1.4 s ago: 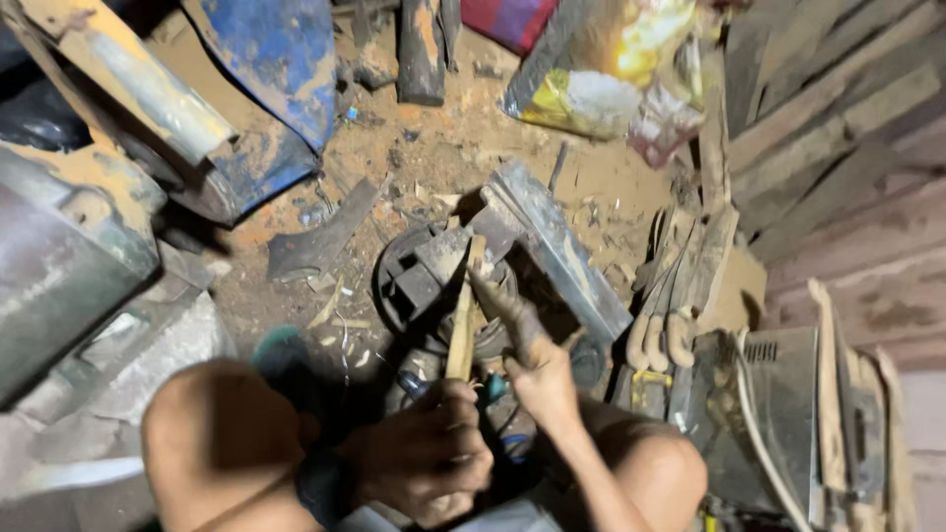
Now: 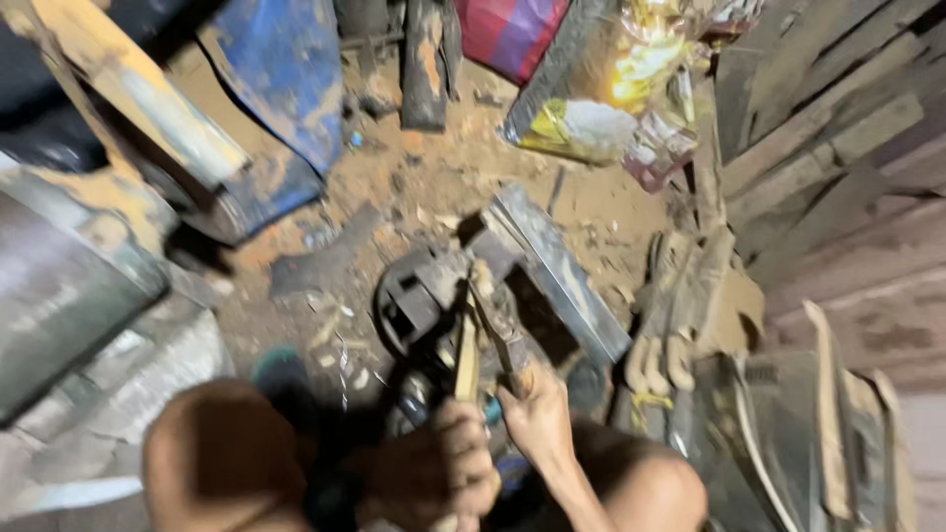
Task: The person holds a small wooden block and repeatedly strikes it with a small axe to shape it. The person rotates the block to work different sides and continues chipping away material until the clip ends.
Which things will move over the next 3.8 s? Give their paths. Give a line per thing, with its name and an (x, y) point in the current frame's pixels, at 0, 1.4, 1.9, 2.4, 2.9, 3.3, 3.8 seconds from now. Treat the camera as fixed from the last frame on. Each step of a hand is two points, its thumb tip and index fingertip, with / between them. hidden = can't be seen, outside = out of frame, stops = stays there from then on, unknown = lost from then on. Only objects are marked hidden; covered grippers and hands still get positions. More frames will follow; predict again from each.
carved wooden block: (466, 369) (464, 361) (464, 352) (433, 297) (429, 182) (431, 217) (500, 272)
small axe with wooden handle: (516, 356) (513, 357) (519, 357) (520, 408) (493, 444) (500, 484) (526, 476)
left hand: (484, 511)/(484, 488) (486, 495)/(490, 489) (467, 470)/(482, 460) (450, 300)/(422, 246) (478, 192)/(464, 203) (428, 170)/(427, 166) (474, 230)/(485, 231)
right hand: (502, 389)/(508, 356) (505, 389)/(509, 363) (507, 379)/(515, 343) (501, 388)/(511, 381) (490, 410)/(508, 401) (509, 434)/(526, 435) (632, 325)/(609, 317)

